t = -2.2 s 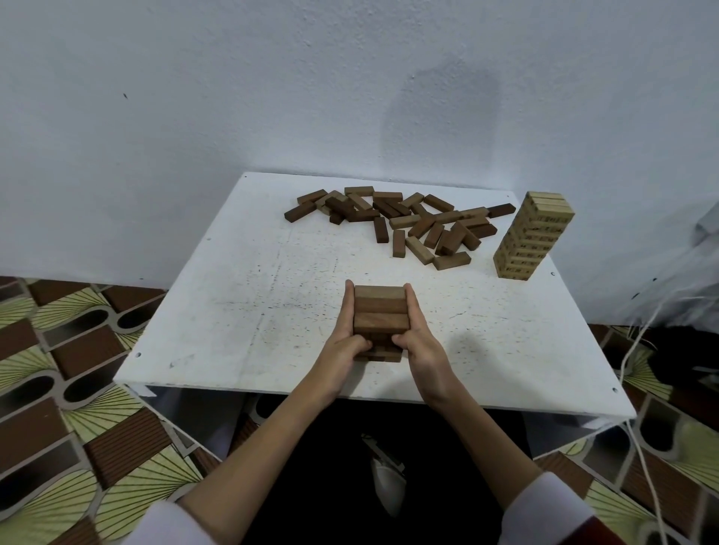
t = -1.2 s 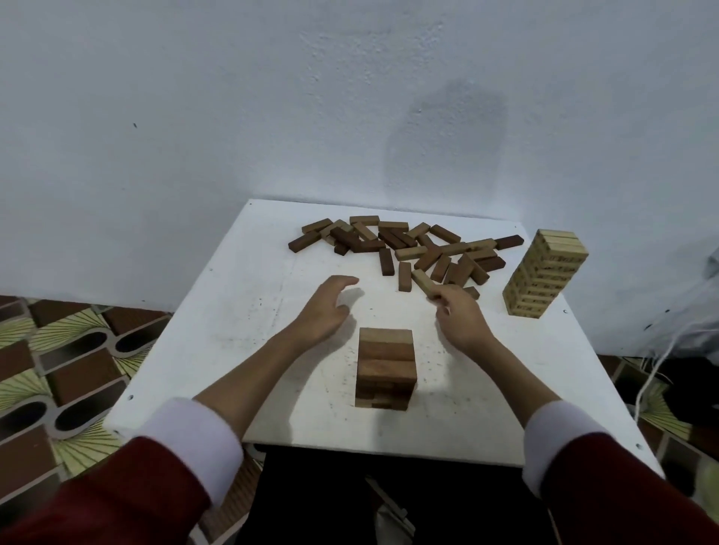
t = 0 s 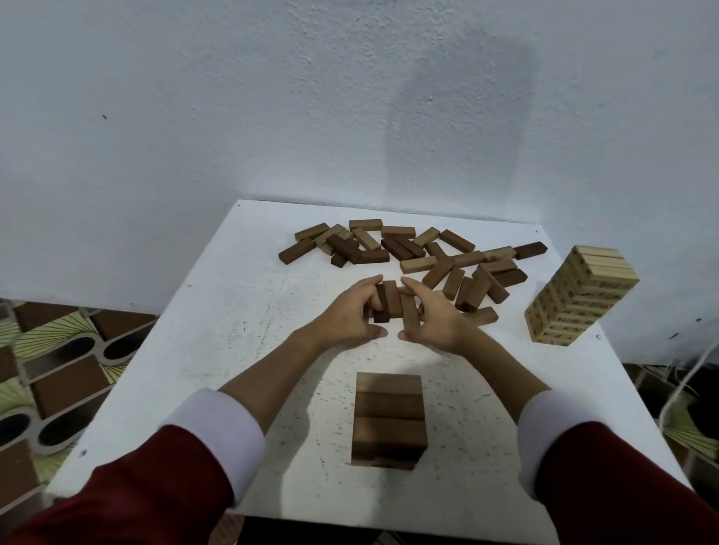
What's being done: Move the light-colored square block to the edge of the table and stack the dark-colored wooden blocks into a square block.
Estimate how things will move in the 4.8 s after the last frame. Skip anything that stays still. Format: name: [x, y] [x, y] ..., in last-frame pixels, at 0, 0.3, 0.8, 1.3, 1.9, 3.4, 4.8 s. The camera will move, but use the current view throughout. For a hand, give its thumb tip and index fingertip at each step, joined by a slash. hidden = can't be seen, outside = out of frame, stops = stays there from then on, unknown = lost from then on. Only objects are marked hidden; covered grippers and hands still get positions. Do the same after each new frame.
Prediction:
set of three wooden blocks (dark, medium, light brown): [393, 301] [390, 309] [390, 317] [390, 314] [392, 359] [391, 396] [391, 396]
left hand: [386, 330]/[376, 314] [391, 329]/[385, 300] [391, 342]/[390, 279] [389, 339]/[388, 276] [389, 401]/[383, 287] [356, 364]/[355, 332] unknown
right hand: [393, 335]/[401, 277] [389, 339]/[394, 285] [385, 339]/[396, 283] [385, 343]/[391, 281] [390, 406]/[390, 309] [428, 383]/[421, 332] [461, 375]/[449, 344]

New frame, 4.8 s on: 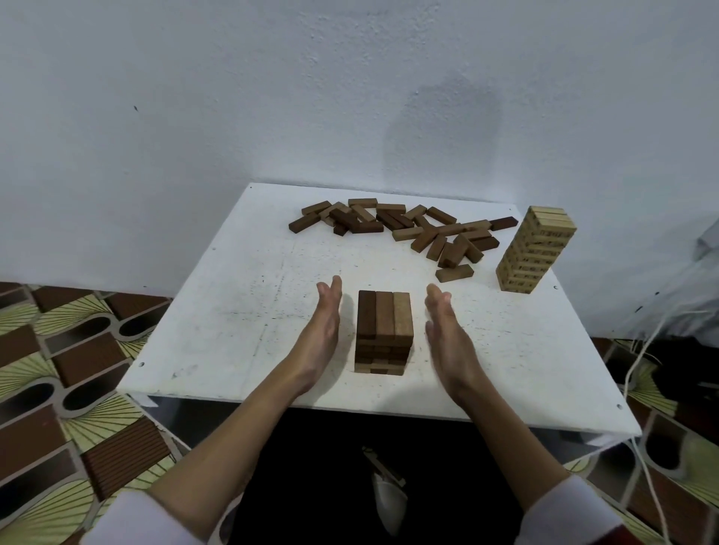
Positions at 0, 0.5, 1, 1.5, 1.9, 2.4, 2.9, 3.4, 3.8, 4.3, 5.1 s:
pile of loose brown wooden blocks: [401, 222] [402, 219] [395, 225] [386, 228] [365, 234] [357, 236] [353, 239] [349, 244] [335, 239] [329, 229] [329, 229]
right hand: [437, 291]/[430, 278] [444, 272]/[447, 242] [444, 226]/[446, 208] [454, 218]/[460, 224] [388, 230]/[390, 233] [363, 270]/[363, 254] [415, 211]/[425, 200] [366, 231]/[374, 211] [366, 215]/[363, 198] [301, 252]/[298, 255] [304, 306]/[308, 276]

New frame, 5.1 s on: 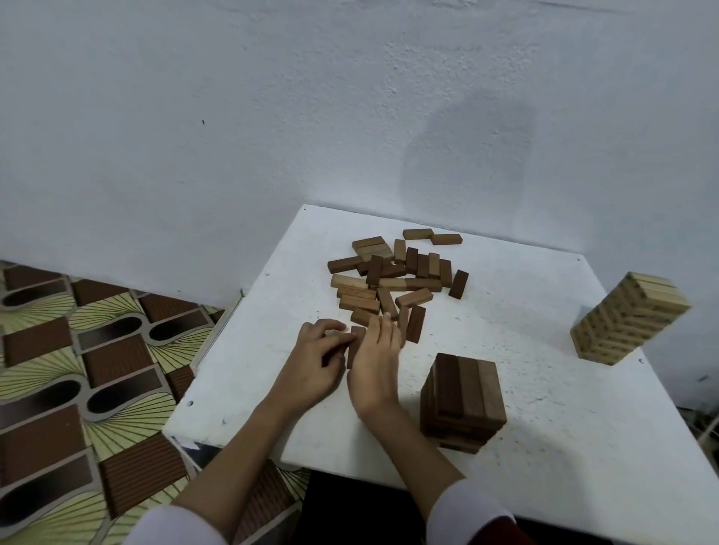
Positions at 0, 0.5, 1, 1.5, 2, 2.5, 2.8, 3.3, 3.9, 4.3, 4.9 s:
set of three brown wooden blocks with a lighter middle: [346, 346] [346, 346] [352, 358] [351, 354] [349, 353] [349, 352] [349, 351] [350, 352] [350, 352] [336, 332] [457, 349]
left hand: [339, 350]/[357, 333] [322, 342]/[343, 336] [345, 379]/[356, 319] [354, 375]/[347, 312] [357, 375]/[347, 312] [362, 375]/[348, 313] [363, 375]/[347, 313] [364, 375]/[348, 313] [361, 376]/[346, 313] [356, 352]/[327, 290] [481, 391]/[457, 280]
right hand: [360, 351]/[367, 318] [367, 372]/[365, 348] [348, 350]/[359, 332] [384, 347]/[374, 339] [379, 363]/[377, 332] [377, 365]/[375, 334] [365, 365]/[372, 336] [363, 366]/[371, 337] [363, 367]/[370, 340] [359, 358]/[351, 317] [471, 387]/[474, 306]

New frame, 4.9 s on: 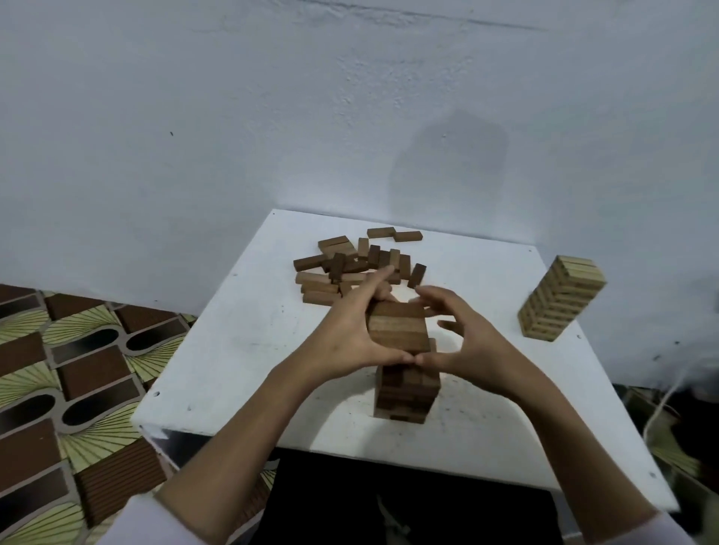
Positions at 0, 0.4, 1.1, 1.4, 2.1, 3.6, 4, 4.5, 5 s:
set of three brown wooden blocks with a lighter middle: [398, 326] [412, 354] stops
set of three wooden blocks (tan and reddish brown): [318, 288] [318, 288] [318, 288] [318, 288] [318, 288] [318, 288] [318, 288] [325, 290] [310, 305]
left hand: [416, 360]/[396, 266] [429, 388]/[415, 295] [413, 389]/[406, 297] unknown
right hand: [410, 358]/[411, 287] [422, 385]/[428, 316] [418, 388]/[429, 318] unknown

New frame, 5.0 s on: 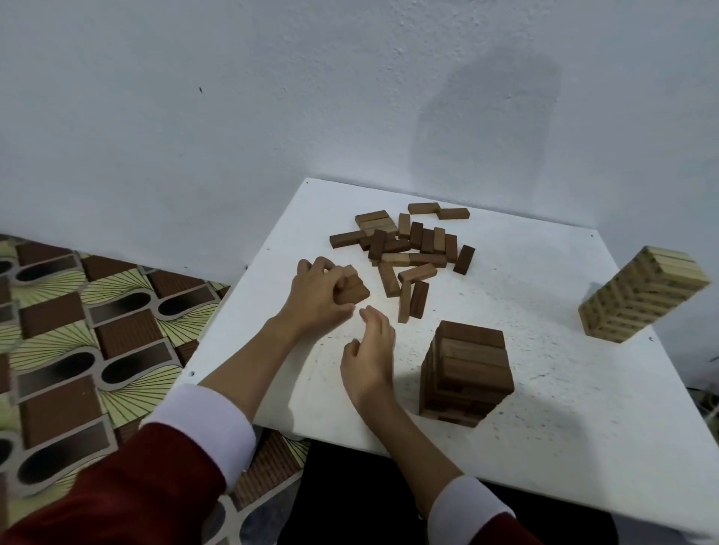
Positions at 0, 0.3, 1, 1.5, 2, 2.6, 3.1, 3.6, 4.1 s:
set of three wooden blocks (tan and reddish brown): [349, 288] [346, 320] [336, 336] [335, 337] [331, 342] [437, 308] [475, 344] stops
left hand: [351, 303]/[349, 284] [353, 305]/[349, 307] [326, 367]/[343, 301] [322, 363]/[341, 298] [321, 371]/[337, 296] [436, 352]/[445, 235] [483, 380]/[481, 273] [479, 384]/[472, 275] [488, 389]/[464, 278]
right hand: [357, 342]/[359, 306] [343, 349]/[366, 302] [320, 361]/[356, 301] [327, 360]/[352, 304] [322, 372]/[342, 311] [437, 352]/[454, 258] [479, 381]/[497, 290] [478, 390]/[499, 287] [483, 388]/[503, 297]

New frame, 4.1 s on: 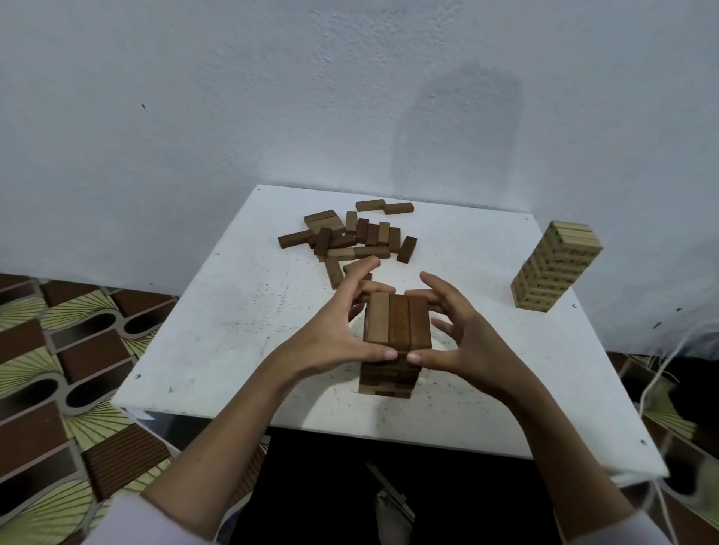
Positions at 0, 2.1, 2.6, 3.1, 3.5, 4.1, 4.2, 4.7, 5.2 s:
set of three wooden blocks (two brown, one dark): [348, 288] [348, 288] [348, 288] [348, 288] [350, 288] [335, 293] [325, 301] [285, 319] [287, 327]

